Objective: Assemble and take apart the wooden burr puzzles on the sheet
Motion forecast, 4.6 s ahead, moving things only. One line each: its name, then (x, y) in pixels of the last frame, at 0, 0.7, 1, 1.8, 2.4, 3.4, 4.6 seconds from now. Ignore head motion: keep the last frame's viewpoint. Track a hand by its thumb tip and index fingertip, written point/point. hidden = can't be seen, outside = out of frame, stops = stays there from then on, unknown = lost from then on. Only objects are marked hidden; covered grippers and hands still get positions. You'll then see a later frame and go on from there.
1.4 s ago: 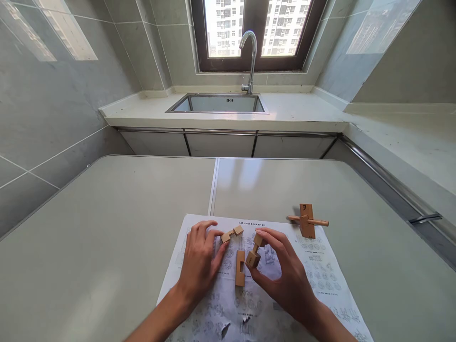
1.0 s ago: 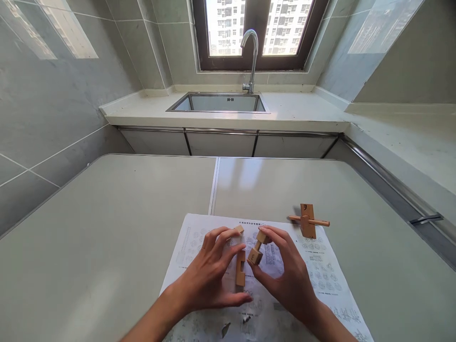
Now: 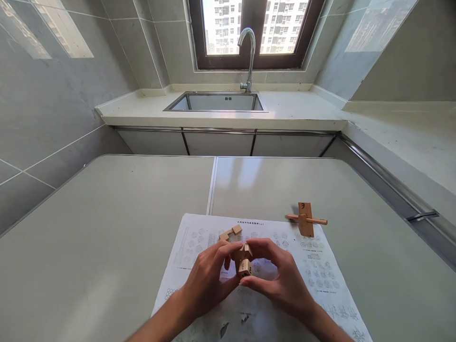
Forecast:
notched wooden block marked 2: (231, 234) (231, 234) (231, 234) (231, 234) (241, 248) (238, 246) (241, 259)
notched wooden block with narrow neck: (246, 260) (242, 263) (243, 254) (217, 229) (229, 237) (231, 241) (234, 259)
notched wooden block marked 1: (239, 259) (246, 276) (244, 269) (217, 234) (231, 244) (235, 250) (241, 266)
left hand: (245, 271)/(243, 249) (249, 278)/(248, 251) (249, 289)/(246, 247) (224, 243)/(223, 224) (242, 260)/(230, 230) (235, 259)/(235, 233) (248, 284)/(245, 241)
right hand: (239, 282)/(246, 245) (246, 268)/(241, 256) (248, 257)/(245, 255) (250, 250)/(248, 241) (249, 255)/(245, 245) (254, 254)/(243, 244) (251, 256)/(257, 276)

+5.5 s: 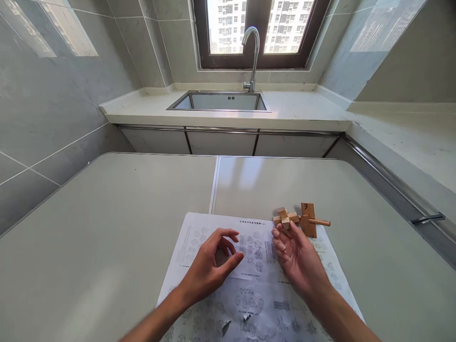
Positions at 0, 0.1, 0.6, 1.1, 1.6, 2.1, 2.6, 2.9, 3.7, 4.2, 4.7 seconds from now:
left hand: (242, 252)/(240, 238) (241, 252)/(240, 238) (240, 249)/(240, 241) (240, 248)/(241, 241) (240, 249)/(241, 242) (237, 244)/(237, 238) (223, 239)/(208, 251) (222, 240)/(206, 252) (222, 247)/(198, 257) (229, 258)/(204, 264) (221, 246)/(200, 255)
right hand: (288, 220)/(281, 228) (288, 219)/(280, 228) (267, 232)/(270, 242) (266, 232)/(270, 242) (266, 233)/(270, 242) (264, 232)/(268, 242) (265, 234)/(266, 244) (261, 237)/(262, 250) (251, 249)/(254, 258) (263, 242)/(261, 247) (315, 215)/(314, 218)

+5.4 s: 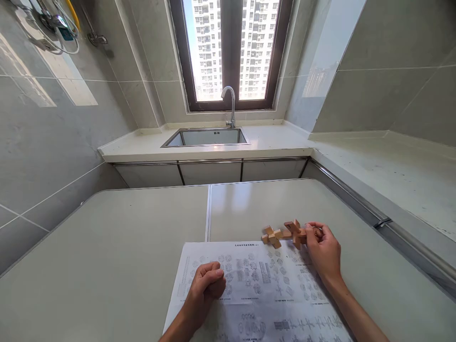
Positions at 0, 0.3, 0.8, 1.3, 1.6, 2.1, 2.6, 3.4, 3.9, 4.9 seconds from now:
flat slotted wooden slat marked 3: (296, 234) (286, 235) (250, 283) (244, 291) (246, 281) (242, 278) (242, 281) (226, 265) (232, 270) (235, 272)
flat wooden slat with oval slot: (299, 231) (284, 233) (242, 279) (239, 278) (241, 269) (241, 265) (237, 269) (226, 256) (230, 260) (234, 262)
flat wooden slat with side notch: (297, 236) (286, 232) (246, 266) (243, 267) (243, 259) (245, 258) (245, 259) (254, 263) (247, 272) (247, 273)
left hand: (223, 270)/(205, 283) (230, 271)/(215, 287) (245, 299)/(244, 255) (242, 279)/(243, 258) (248, 300)/(241, 253) (253, 307)/(241, 253) (250, 313)/(241, 259) (231, 281)/(225, 249) (238, 290)/(227, 252) (243, 294)/(232, 253)
right hand: (306, 225)/(306, 228) (300, 234)/(296, 233) (260, 272)/(257, 270) (252, 278)/(247, 279) (254, 270)/(249, 273) (252, 266)/(250, 272) (246, 300)/(249, 262) (250, 286)/(253, 248) (241, 299)/(240, 252) (243, 291)/(241, 255)

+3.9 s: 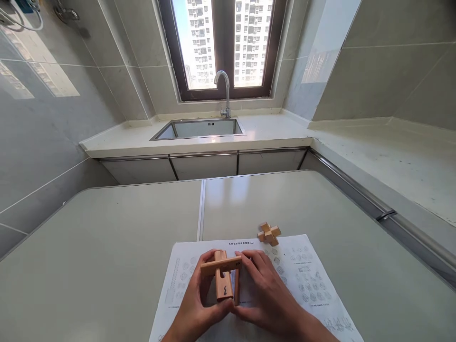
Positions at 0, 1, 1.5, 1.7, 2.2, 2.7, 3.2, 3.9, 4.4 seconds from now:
flat slotted wooden slat marked 3: (223, 276) (226, 279) (232, 287) (235, 292) (234, 281) (231, 279) (232, 282) (228, 286) (225, 291)
flat wooden slat with oval slot: (221, 265) (225, 267) (230, 273) (232, 270) (237, 266) (236, 265) (239, 265) (238, 265) (237, 271)
flat wooden slat with side notch: (237, 282) (238, 285) (237, 290) (237, 293) (235, 301) stops
left hand: (229, 300)/(219, 254) (235, 305)/(224, 255) (238, 317)/(229, 260) (240, 330)/(232, 263) (233, 299)/(220, 252) (230, 275)/(225, 268) (233, 277)/(231, 264) (229, 279)/(230, 268) (226, 284)/(230, 272)
right hand: (234, 305)/(233, 254) (236, 296)/(233, 258) (245, 276)/(240, 277) (246, 274)/(243, 277) (253, 271)/(247, 272) (250, 274)/(246, 277) (249, 273)/(249, 280) (247, 276)/(249, 285) (246, 280)/(249, 292)

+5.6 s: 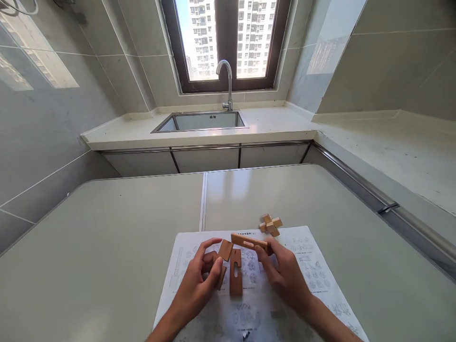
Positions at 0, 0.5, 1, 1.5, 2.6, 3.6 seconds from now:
flat slotted wooden slat marked 3: (223, 260) (220, 258) (225, 265) (227, 266) (220, 284) (191, 256)
flat wooden slat with oval slot: (249, 243) (243, 269) (248, 268) (253, 274) (236, 270) (199, 241)
flat wooden slat with side notch: (236, 272) (236, 272) (236, 272) (236, 272) (228, 279) (196, 251)
left hand: (223, 255)/(223, 242) (220, 260)/(219, 245) (226, 271)/(228, 253) (227, 268)/(228, 255) (237, 286)/(237, 251) (206, 244)/(195, 232)
right hand: (259, 247)/(263, 259) (251, 252)/(262, 269) (252, 246)/(254, 257) (251, 251)/(251, 255) (247, 263)/(241, 260) (249, 261)/(243, 262)

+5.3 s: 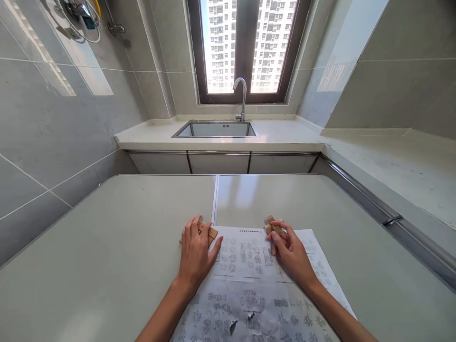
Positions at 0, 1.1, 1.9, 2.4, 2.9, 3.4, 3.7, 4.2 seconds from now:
notched wooden block marked 2: (274, 226) (249, 242) (254, 254) (255, 250) (253, 246) (245, 236) (236, 231) (239, 237)
notched wooden block with narrow neck: (274, 226) (237, 243) (240, 252) (241, 247) (240, 243) (232, 235) (225, 230) (230, 232)
notched wooden block marked 1: (274, 226) (243, 249) (251, 262) (252, 259) (249, 256) (250, 255) (250, 254) (245, 260)
left hand: (219, 236)/(214, 225) (250, 257)/(249, 233) (257, 276)/(254, 236) (244, 244)/(252, 233) (244, 242)/(251, 236) (236, 232)/(243, 235) (230, 225)/(236, 231) (232, 226)/(238, 234)
right hand: (272, 232)/(270, 225) (249, 248)/(242, 250) (250, 261)/(251, 265) (247, 259)/(248, 263) (246, 263)/(248, 234) (247, 267)/(248, 236) (252, 268)/(249, 236) (252, 271)/(245, 241)

